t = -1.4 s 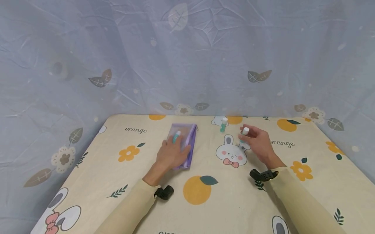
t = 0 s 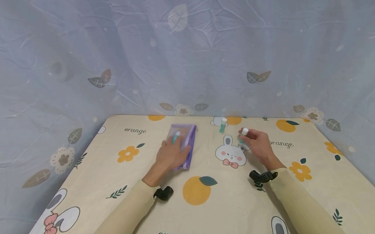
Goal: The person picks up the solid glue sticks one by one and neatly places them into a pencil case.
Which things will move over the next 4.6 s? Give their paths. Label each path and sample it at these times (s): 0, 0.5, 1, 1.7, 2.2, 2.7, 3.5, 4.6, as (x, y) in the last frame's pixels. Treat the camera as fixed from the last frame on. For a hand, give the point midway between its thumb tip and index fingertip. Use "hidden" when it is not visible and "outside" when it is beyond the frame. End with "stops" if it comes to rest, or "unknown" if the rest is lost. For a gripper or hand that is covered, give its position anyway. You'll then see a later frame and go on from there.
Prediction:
green glue stick with white cap: (243, 136) (243, 136) (243, 135) (243, 135) (243, 135) (244, 134) (244, 132) (238, 129)
right hand: (240, 133) (240, 133) (240, 133) (240, 132) (241, 132) (241, 130) (241, 128) (236, 126)

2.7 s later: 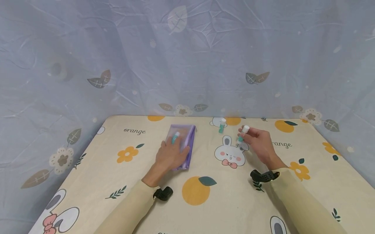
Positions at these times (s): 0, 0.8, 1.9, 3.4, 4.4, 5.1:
green glue stick with white cap: (243, 134) (243, 132) (237, 129) (234, 128) stops
right hand: (240, 130) (240, 128) (235, 126) (230, 126) stops

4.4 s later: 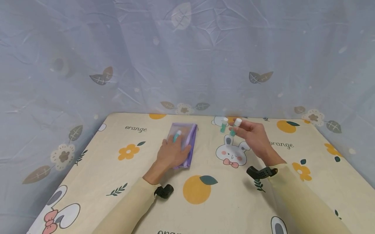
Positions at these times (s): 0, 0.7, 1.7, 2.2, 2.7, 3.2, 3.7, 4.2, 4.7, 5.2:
green glue stick with white cap: (236, 127) (234, 127) (228, 127) (223, 127) (221, 126) (217, 128) (214, 128) (212, 128) (208, 128) (204, 129)
right hand: (232, 125) (230, 125) (225, 124) (220, 124) (218, 123) (213, 126) (210, 126) (207, 126) (204, 126) (201, 126)

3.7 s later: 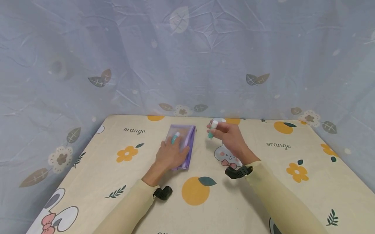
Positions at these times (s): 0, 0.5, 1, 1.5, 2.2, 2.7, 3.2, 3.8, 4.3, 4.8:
green glue stick with white cap: (213, 129) (210, 129) (206, 130) (202, 131) (199, 132) (197, 136) (196, 137) (195, 138) (194, 139) (192, 141)
right hand: (208, 128) (206, 127) (202, 128) (200, 127) (197, 129) (195, 134) (193, 135) (193, 136) (192, 137) (191, 138)

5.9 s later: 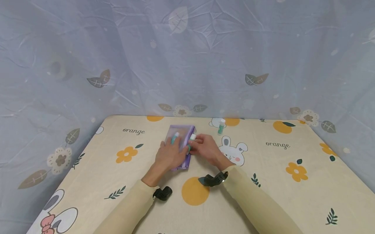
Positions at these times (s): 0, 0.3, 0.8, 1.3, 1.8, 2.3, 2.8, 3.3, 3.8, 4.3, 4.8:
green glue stick with white cap: (190, 143) (186, 143) (179, 140) stops
right hand: (189, 141) (189, 140) (190, 140) (189, 139) (192, 135) (194, 132) (196, 132) (201, 132) (207, 129) (212, 127) (217, 123)

